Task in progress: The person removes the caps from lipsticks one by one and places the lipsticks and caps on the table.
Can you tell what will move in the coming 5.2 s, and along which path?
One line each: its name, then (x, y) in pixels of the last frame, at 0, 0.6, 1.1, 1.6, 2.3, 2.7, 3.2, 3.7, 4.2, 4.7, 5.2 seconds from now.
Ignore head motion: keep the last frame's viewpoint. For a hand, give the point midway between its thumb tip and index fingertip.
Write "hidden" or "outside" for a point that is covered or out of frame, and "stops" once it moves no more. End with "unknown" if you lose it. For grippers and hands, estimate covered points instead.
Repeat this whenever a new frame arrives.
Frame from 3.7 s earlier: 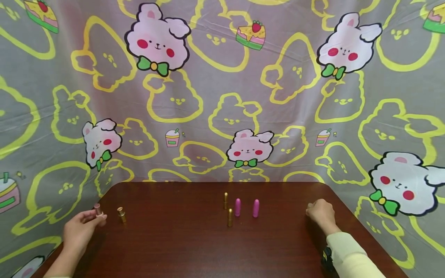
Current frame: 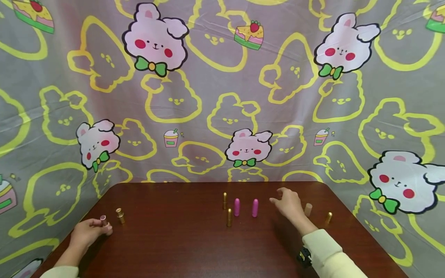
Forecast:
pink lipstick tube: (255, 211) (255, 211) (254, 211) (254, 211) (257, 209) (258, 207) (257, 204) (254, 198) (248, 188) (245, 182) (243, 176)
pink lipstick cap: (256, 202) (256, 202) (255, 202) (255, 202) (258, 201) (260, 198) (260, 196) (259, 190) (256, 182) (256, 177) (255, 173)
left hand: (107, 228) (106, 228) (107, 228) (107, 228) (106, 228) (106, 227) (106, 227) (105, 219) (106, 206) (132, 192) (168, 184)
right hand: (274, 196) (257, 203) (254, 206) (253, 207) (256, 207) (258, 204) (258, 201) (256, 195) (252, 185) (252, 179) (252, 174)

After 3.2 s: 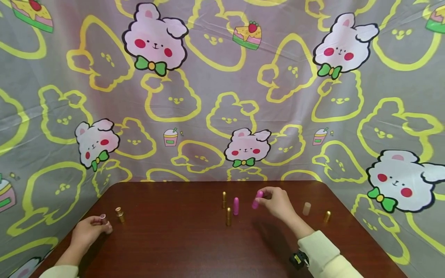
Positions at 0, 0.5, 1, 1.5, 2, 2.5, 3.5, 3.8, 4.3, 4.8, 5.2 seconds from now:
pink lipstick tube: (256, 203) (253, 197) (247, 187) (244, 181) (242, 175) (240, 171) (232, 170) (229, 170) (227, 171) stops
pink lipstick cap: (259, 195) (258, 189) (255, 181) (255, 176) (255, 172) (252, 170) (244, 170) (243, 170) stops
left hand: (106, 225) (105, 218) (106, 205) (131, 191) (168, 183) (187, 181) (217, 174) (221, 173) (225, 172) stops
right hand: (257, 199) (255, 194) (251, 184) (251, 178) (251, 173) (249, 170) (242, 170) (239, 169) (237, 171) stops

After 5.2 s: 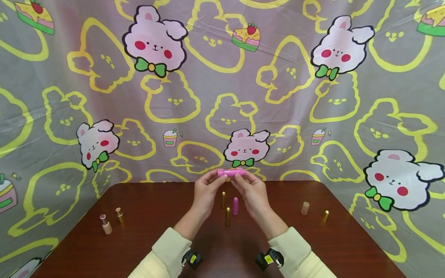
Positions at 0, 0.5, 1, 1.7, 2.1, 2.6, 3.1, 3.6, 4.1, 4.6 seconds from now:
pink lipstick tube: (226, 173) (226, 174) (224, 175) (205, 170) (195, 174) (183, 180) (175, 183) (167, 186) (162, 188) (160, 190)
pink lipstick cap: (239, 172) (239, 173) (239, 174) (256, 171) (263, 175) (274, 180) (286, 184) (294, 190) (302, 195) (306, 202)
left hand: (225, 173) (225, 174) (224, 175) (201, 172) (190, 176) (179, 181) (173, 181) (165, 186) (162, 189) (160, 190)
right hand: (236, 173) (236, 173) (235, 174) (253, 170) (261, 174) (272, 179) (284, 185) (291, 190) (298, 196) (302, 204)

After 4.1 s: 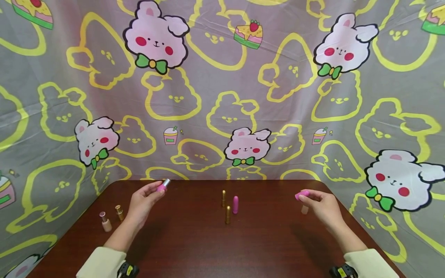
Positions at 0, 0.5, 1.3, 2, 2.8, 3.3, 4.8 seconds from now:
pink lipstick tube: (163, 186) (160, 188) (158, 191) (157, 192) (151, 196) (149, 199) (146, 203)
pink lipstick cap: (302, 195) (306, 201) (313, 205) (311, 212) (310, 216) stops
left hand: (162, 187) (160, 189) (158, 191) (157, 193) (149, 196) (147, 199) (145, 205)
right hand: (298, 195) (302, 203) (311, 211) (311, 218) (311, 222) stops

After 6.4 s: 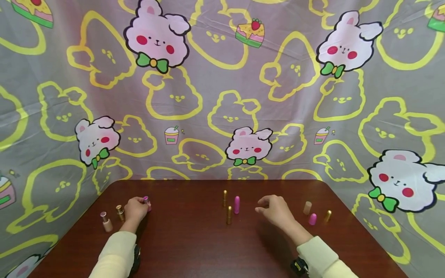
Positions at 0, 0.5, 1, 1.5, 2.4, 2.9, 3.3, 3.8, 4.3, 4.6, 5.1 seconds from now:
gold lipstick tube: (229, 217) (229, 217) (229, 217) (229, 217) (231, 217) (233, 215) (235, 213) (237, 207) (237, 196) (237, 190) (237, 182)
gold lipstick cap: (229, 209) (229, 209) (229, 209) (230, 209) (231, 209) (233, 208) (237, 205) (239, 199) (242, 190) (245, 185) (247, 177)
left hand: (146, 205) (147, 205) (147, 205) (147, 205) (146, 205) (147, 204) (146, 203) (143, 195) (143, 183) (155, 178) (183, 175)
right hand: (257, 208) (238, 211) (231, 213) (228, 215) (230, 214) (232, 214) (234, 212) (236, 205) (240, 195) (242, 188) (244, 180)

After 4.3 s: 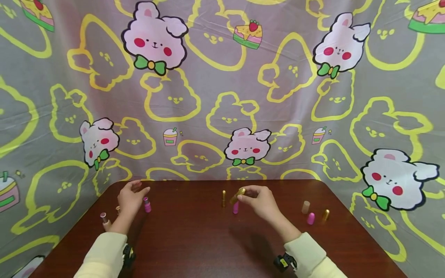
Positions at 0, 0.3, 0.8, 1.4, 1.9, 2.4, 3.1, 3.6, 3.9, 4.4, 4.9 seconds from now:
gold lipstick tube: (236, 198) (236, 191) (236, 183) (236, 177) (236, 172) (233, 170) (231, 171) (230, 172) (230, 173) (230, 173) (222, 170)
gold lipstick cap: (241, 192) (244, 186) (246, 179) (248, 174) (248, 171) (246, 169) (243, 170) (243, 171) (243, 172) (243, 172) (255, 168)
left hand: (142, 185) (154, 180) (182, 177) (205, 175) (217, 173) (225, 171) (229, 171) (230, 172) (230, 172) (230, 173) (219, 171)
right hand: (239, 197) (241, 190) (243, 182) (245, 177) (245, 172) (243, 170) (240, 171) (239, 172) (239, 173) (238, 173) (251, 169)

